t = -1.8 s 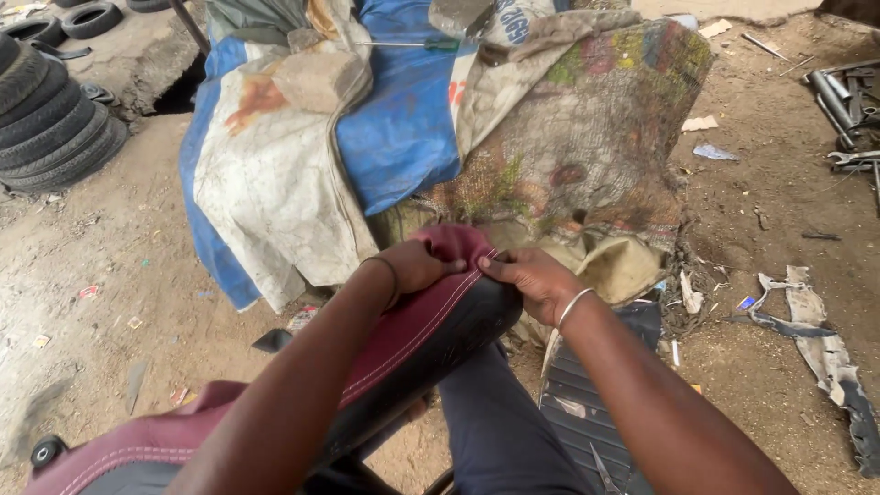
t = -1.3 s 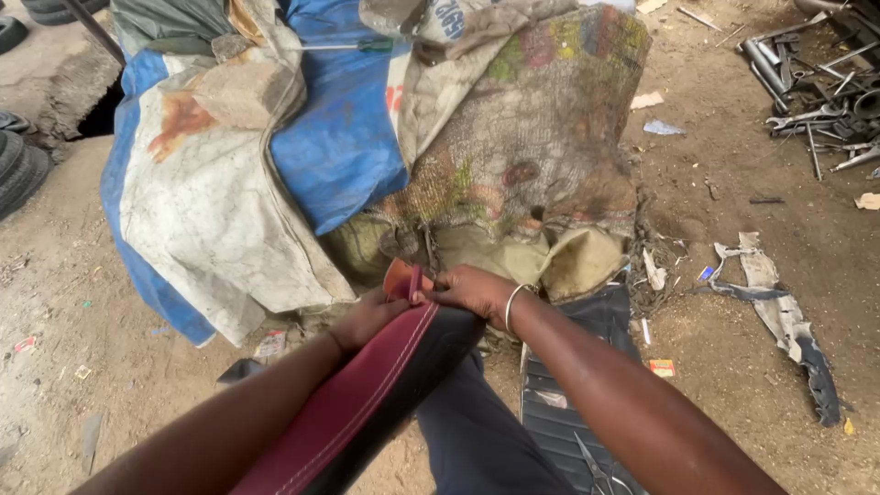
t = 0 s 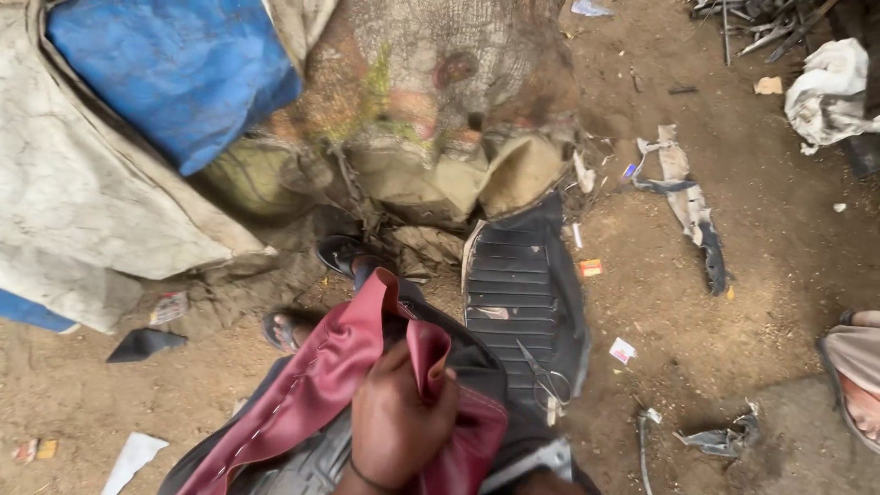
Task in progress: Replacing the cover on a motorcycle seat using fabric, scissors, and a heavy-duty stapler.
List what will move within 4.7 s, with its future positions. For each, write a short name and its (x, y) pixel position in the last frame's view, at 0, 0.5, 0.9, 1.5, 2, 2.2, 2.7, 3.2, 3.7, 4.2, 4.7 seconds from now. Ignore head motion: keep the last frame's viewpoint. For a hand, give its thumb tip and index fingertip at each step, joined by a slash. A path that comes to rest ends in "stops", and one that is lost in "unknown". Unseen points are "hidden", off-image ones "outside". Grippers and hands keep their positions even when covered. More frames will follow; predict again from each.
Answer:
motorcycle seat with maroon and black cover: (330, 440) (369, 427) (433, 423) (361, 409) (382, 422) (374, 427) (343, 442) (341, 440) (357, 405) (324, 470) (316, 494)
heavy-duty metal stapler with red grip: (529, 465) (634, 458) (587, 407) (570, 378) (548, 373) (549, 362) (558, 380) (589, 423) (525, 387) (597, 423) (608, 449)
left hand: (451, 369)/(442, 358) (465, 410)/(453, 381) (461, 412)/(450, 391) (466, 387)/(454, 365) (496, 414)/(486, 424) unknown
right hand: (525, 489)/(524, 473) (661, 493)/(619, 426) (593, 407)/(589, 395) (600, 421)/(584, 393) (565, 408)/(575, 392) (538, 403)/(541, 387) (600, 436)/(564, 379) (613, 467)/(564, 399) (525, 419)/(514, 414) (568, 458)/(547, 391) (621, 481)/(597, 417)

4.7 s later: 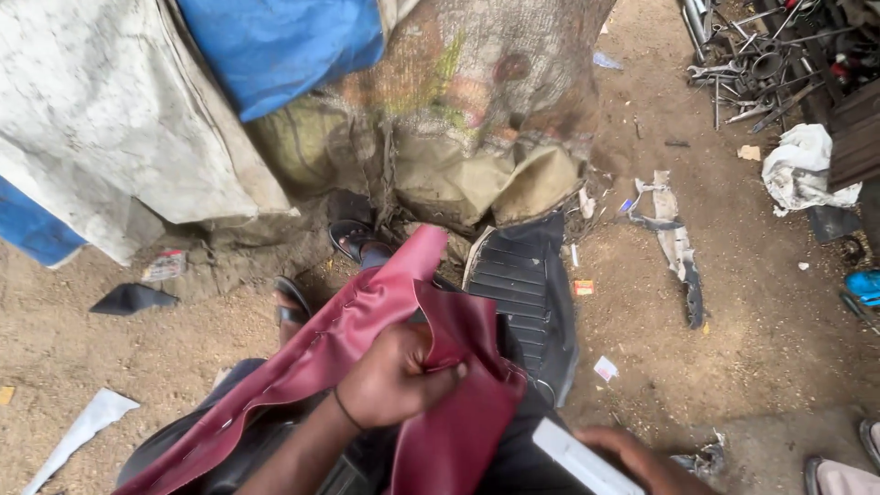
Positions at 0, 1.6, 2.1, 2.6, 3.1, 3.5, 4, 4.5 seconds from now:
motorcycle seat with maroon and black cover: (323, 433) (297, 457) (301, 436) (271, 446) (297, 440) (313, 422) (281, 453) (272, 461)
heavy-duty metal stapler with red grip: (584, 462) (560, 405) (535, 391) (611, 418) (528, 393) (529, 376) (547, 422) (509, 394)
left hand: (463, 377)/(440, 382) (471, 305)/(458, 314) (485, 314)/(480, 319) (445, 427)/(421, 380) (473, 341)/(463, 327) (486, 337)/(476, 328) (463, 326)/(454, 321) (479, 334)/(472, 322)
right hand: (594, 494)/(577, 431) (538, 427)/(522, 386) (502, 407)/(516, 344) (629, 434)/(605, 394) (514, 422)/(511, 395) (506, 409)/(503, 370) (544, 456)/(502, 400) (471, 413)/(470, 372)

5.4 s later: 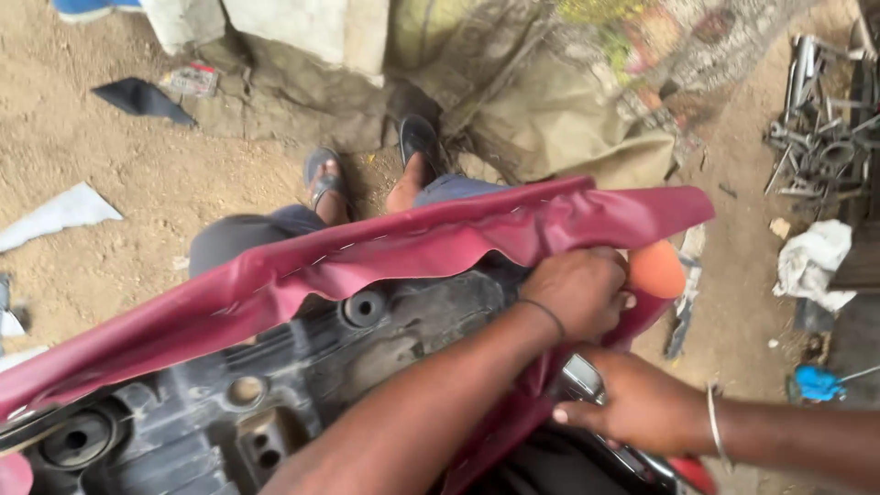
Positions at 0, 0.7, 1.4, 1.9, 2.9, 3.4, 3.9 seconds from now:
motorcycle seat with maroon and black cover: (323, 371) (329, 374) (333, 365) (380, 383) (444, 292) (383, 257) (436, 261)
heavy-duty metal stapler with red grip: (594, 399) (621, 439) (583, 413) (574, 473) hidden hidden hidden
left hand: (633, 299)/(621, 287) (621, 292)/(607, 285) (642, 328)/(637, 308) (596, 306)/(577, 293) unknown
right hand: (547, 415)/(554, 381) (618, 481)/(581, 413) (553, 429)/(547, 376) outside/(558, 437) (691, 201)/(649, 216) outside/(835, 195) (603, 241)/(617, 214)

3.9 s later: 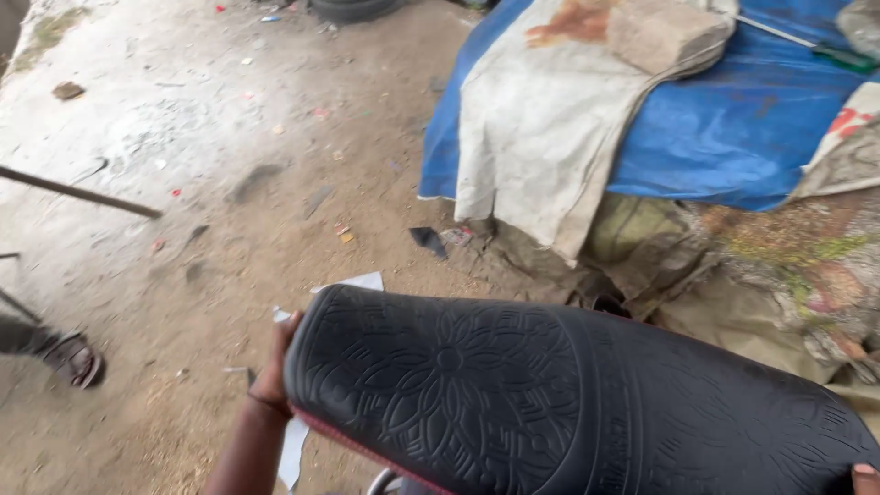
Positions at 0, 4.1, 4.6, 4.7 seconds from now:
motorcycle seat with maroon and black cover: (564, 399) (552, 391) (473, 411) (495, 432)
right hand: (791, 470)/(821, 446) outside outside/(879, 451) (878, 460)/(850, 445)

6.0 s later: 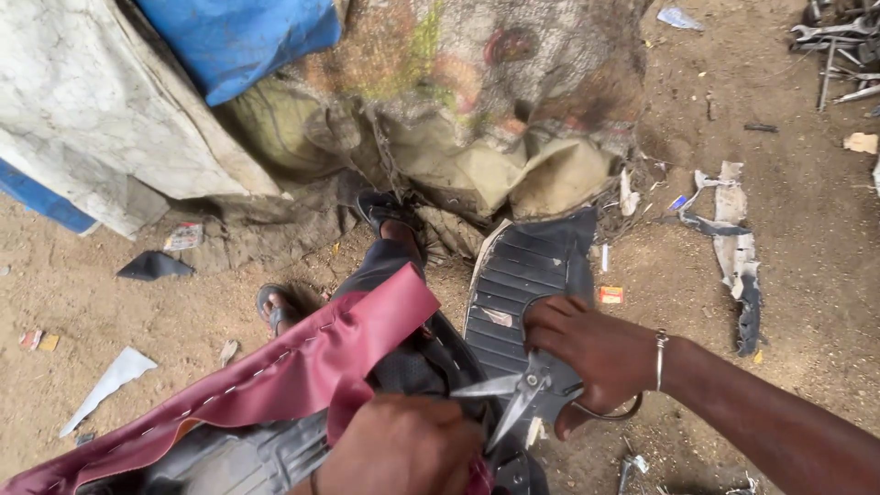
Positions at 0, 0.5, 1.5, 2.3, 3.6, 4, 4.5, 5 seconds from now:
motorcycle seat with maroon and black cover: (254, 440) (235, 451) (212, 465) (199, 489) outside (181, 473) outside outside
large metal scissors: (536, 385) (511, 413) (521, 429) (522, 440) (426, 438) (451, 412) (429, 432) (433, 417)
left hand: (459, 464)/(450, 449) (471, 426)/(462, 412) (509, 454)/(493, 433) (539, 446)/(531, 420) (560, 251)/(548, 250) (356, 336)/(338, 244) (360, 432)/(390, 404) (457, 405)/(450, 372)
right hand: (563, 442)/(536, 351) (550, 462)/(541, 386) (539, 461)/(525, 388) (543, 489)/(544, 427) outside/(441, 409) (483, 477)/(486, 365) (453, 479)/(459, 382) (449, 470)/(464, 377)

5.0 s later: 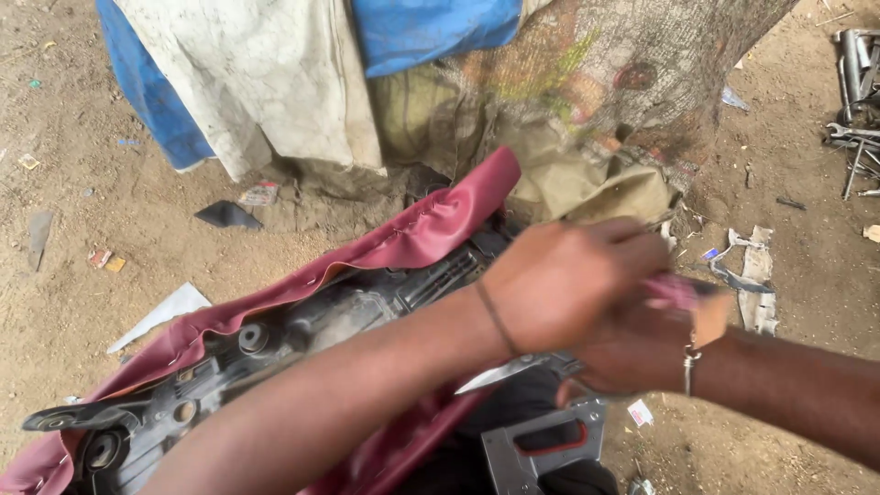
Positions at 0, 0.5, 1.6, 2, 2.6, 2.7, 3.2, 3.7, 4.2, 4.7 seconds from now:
motorcycle seat with maroon and black cover: (289, 371) (291, 383) (374, 334) (329, 328) (321, 352) (322, 352) (303, 374) (308, 381) (310, 373) (328, 353)
large metal scissors: (536, 362) (513, 391) (518, 330) (483, 354) (481, 359) (479, 357) (453, 389) (452, 411) (482, 392) (564, 348)
left hand: (640, 305)/(657, 268) (706, 287)/(720, 275) (372, 295)/(324, 257) (485, 338)/(450, 318) (455, 380)/(467, 350) (454, 380)/(462, 356) (463, 360)/(459, 345) (521, 358)/(509, 345) (550, 328)/(544, 306) outside/(381, 401)
right hand: (556, 403)/(563, 335) (522, 437)/(479, 375) (560, 318)/(529, 288) (498, 393)/(492, 323) (512, 405)/(497, 326) (514, 402)/(506, 324) (484, 438)/(492, 365) (476, 450)/(444, 396) (516, 423)/(494, 376) (589, 396)/(581, 331)

